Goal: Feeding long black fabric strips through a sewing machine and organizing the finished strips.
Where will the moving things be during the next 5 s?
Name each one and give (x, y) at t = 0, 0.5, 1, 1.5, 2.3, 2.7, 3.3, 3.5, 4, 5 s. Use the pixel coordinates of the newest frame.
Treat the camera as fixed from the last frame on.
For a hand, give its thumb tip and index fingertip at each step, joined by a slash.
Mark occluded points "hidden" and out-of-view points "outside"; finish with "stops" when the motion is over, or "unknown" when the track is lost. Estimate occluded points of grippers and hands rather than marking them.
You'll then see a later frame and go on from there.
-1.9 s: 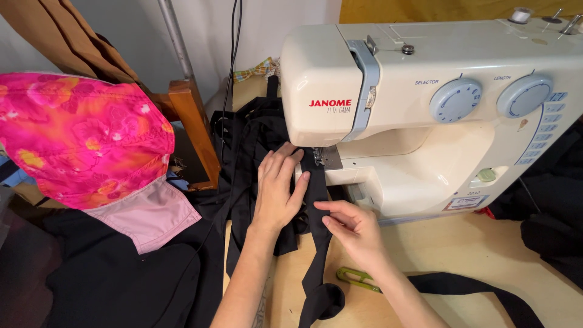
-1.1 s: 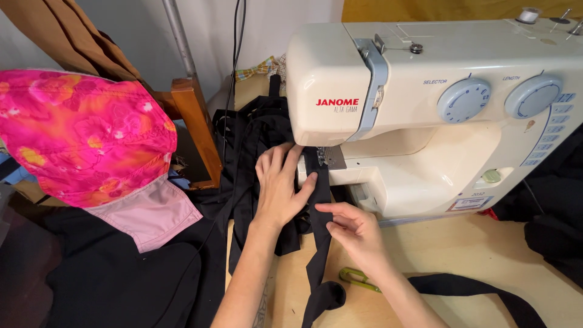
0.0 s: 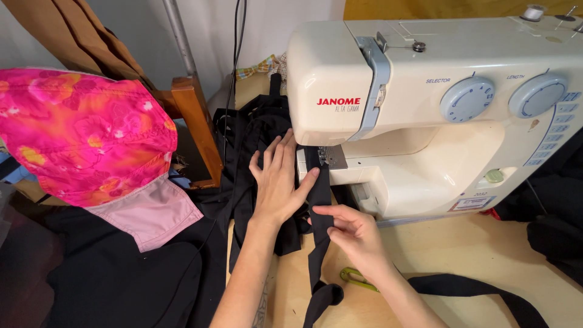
left hand: (317, 170)/(295, 135) (316, 168)/(300, 137) (316, 184)/(309, 153) (310, 183)/(310, 152) (318, 178)/(309, 147) (312, 174)/(304, 145) (310, 170)/(299, 140) (311, 172)/(298, 138) (309, 171)/(298, 137) (316, 179)/(298, 144)
right hand: (329, 232)/(315, 210) (329, 229)/(315, 211) (325, 234)/(317, 224) (321, 232)/(329, 247) (321, 242)/(309, 223) (321, 240)/(310, 221) (321, 241)/(309, 218) (322, 240)/(310, 217) (325, 238)/(309, 217) (326, 246)/(307, 219)

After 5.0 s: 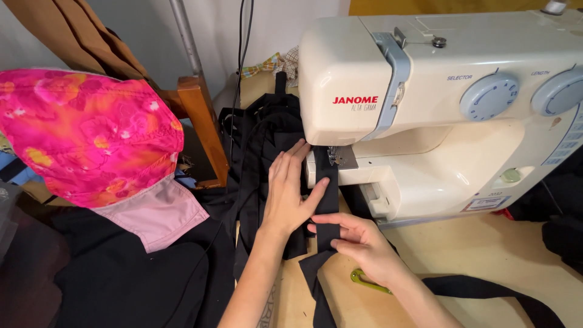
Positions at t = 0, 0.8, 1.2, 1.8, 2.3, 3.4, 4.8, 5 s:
left hand: (324, 180)/(306, 144) (320, 178)/(309, 143) (318, 175)/(314, 145) (321, 181)/(322, 162) (318, 180)/(317, 166) (324, 183)/(312, 153) (325, 192)/(319, 155) (323, 190)/(323, 171)
right hand: (335, 248)/(315, 220) (337, 248)/(318, 220) (337, 249)/(317, 221) (336, 246)/(317, 222) (330, 236)/(314, 225) (334, 228)/(350, 239) (330, 240)/(327, 233) (331, 239)/(326, 229)

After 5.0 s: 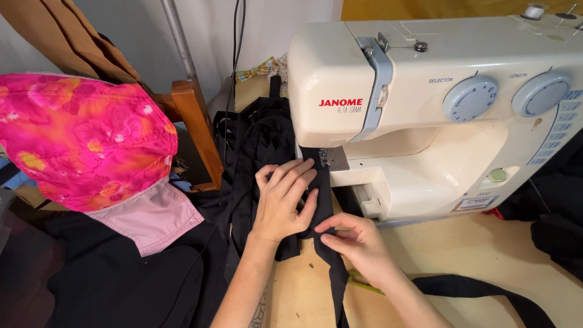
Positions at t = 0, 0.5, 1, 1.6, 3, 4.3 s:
left hand: (315, 192)/(314, 173) (316, 194)/(313, 168) (316, 194)/(307, 158) (312, 187)/(302, 153) (320, 193)/(317, 169) (309, 178)/(307, 167)
right hand: (323, 240)/(319, 231) (328, 237)/(322, 230) (333, 235)/(323, 236) (328, 240)/(314, 235) (321, 247)/(328, 235) (321, 230)/(312, 203)

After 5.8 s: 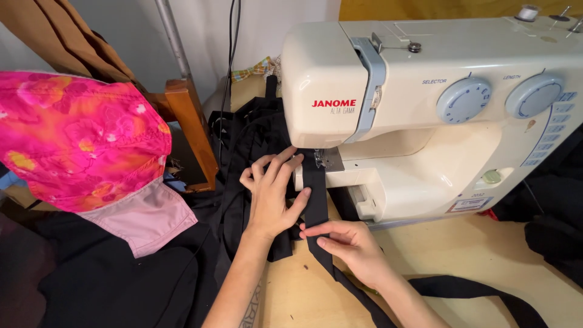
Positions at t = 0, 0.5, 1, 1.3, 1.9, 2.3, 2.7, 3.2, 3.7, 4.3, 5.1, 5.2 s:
left hand: (310, 193)/(300, 158) (306, 189)/(294, 153) (303, 187)/(304, 167) (303, 189)/(304, 166) (305, 191)/(304, 165) (307, 191)/(308, 170) (307, 191)/(306, 168) (312, 195)/(304, 161) (307, 189)/(300, 156) (310, 189)/(306, 158) (309, 195)/(306, 165) (308, 195)/(306, 165)
right hand: (318, 242)/(306, 233) (320, 238)/(304, 227) (325, 230)/(307, 222) (319, 232)/(312, 216) (309, 235)/(307, 222) (315, 244)/(309, 232) (317, 244)/(311, 230) (319, 243)/(311, 228) (319, 246)/(310, 228) (328, 245)/(331, 231) (321, 245)/(320, 239) (319, 244)/(318, 235)

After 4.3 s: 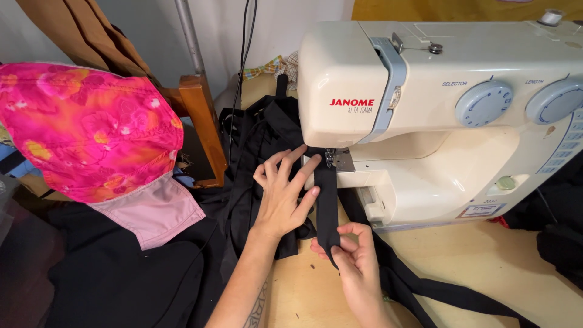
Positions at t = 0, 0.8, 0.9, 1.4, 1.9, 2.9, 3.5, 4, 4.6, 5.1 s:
long black fabric strip: (327, 215) (326, 217) (325, 217) (326, 216) (324, 215) (322, 212) (328, 206) (328, 203) (332, 206) (332, 212)
left hand: (319, 190)/(317, 158) (319, 196)/(316, 166) (317, 195)/(316, 165) (319, 195)/(316, 163) (320, 193)/(312, 156) (312, 188)/(315, 168) (317, 192)/(318, 170) (317, 195)/(319, 175) (316, 190)/(312, 166) (322, 196)/(320, 182)
right hand: (336, 247)/(339, 232) (328, 247)/(327, 240) (326, 245)/(326, 236) (327, 244)/(332, 226) (327, 243)/(331, 218) (326, 240)/(316, 229) (332, 229)/(324, 218) (330, 226)/(323, 214) (337, 226)/(340, 214) (341, 233)/(334, 231)

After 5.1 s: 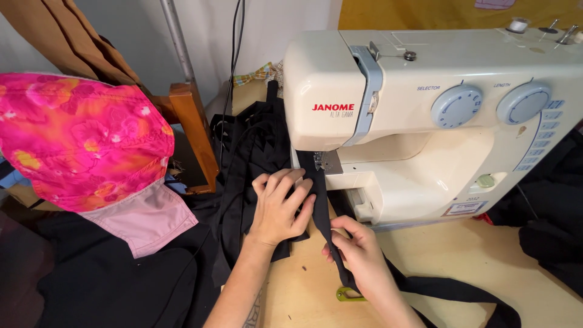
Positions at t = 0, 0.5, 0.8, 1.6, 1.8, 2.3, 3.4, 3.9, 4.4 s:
long black fabric strip: (322, 213) (321, 208) (319, 207) (315, 199) (316, 201) (319, 212) (314, 203) (315, 198) (327, 204)
left hand: (311, 198)/(309, 184) (327, 219)/(309, 184) (324, 216)/(306, 188) (310, 208)/(304, 189) (315, 207)/(305, 187) (320, 204)/(305, 187) (306, 190)/(301, 159) (305, 183)/(293, 151) (313, 193)/(296, 154)
right hand: (332, 234)/(325, 232) (323, 246)/(329, 247) (329, 237)/(329, 240) (309, 233)/(309, 212) (310, 239)/(313, 218) (323, 237)/(313, 229) (318, 229)/(306, 219) (317, 224)/(305, 211) (325, 234)/(333, 213)

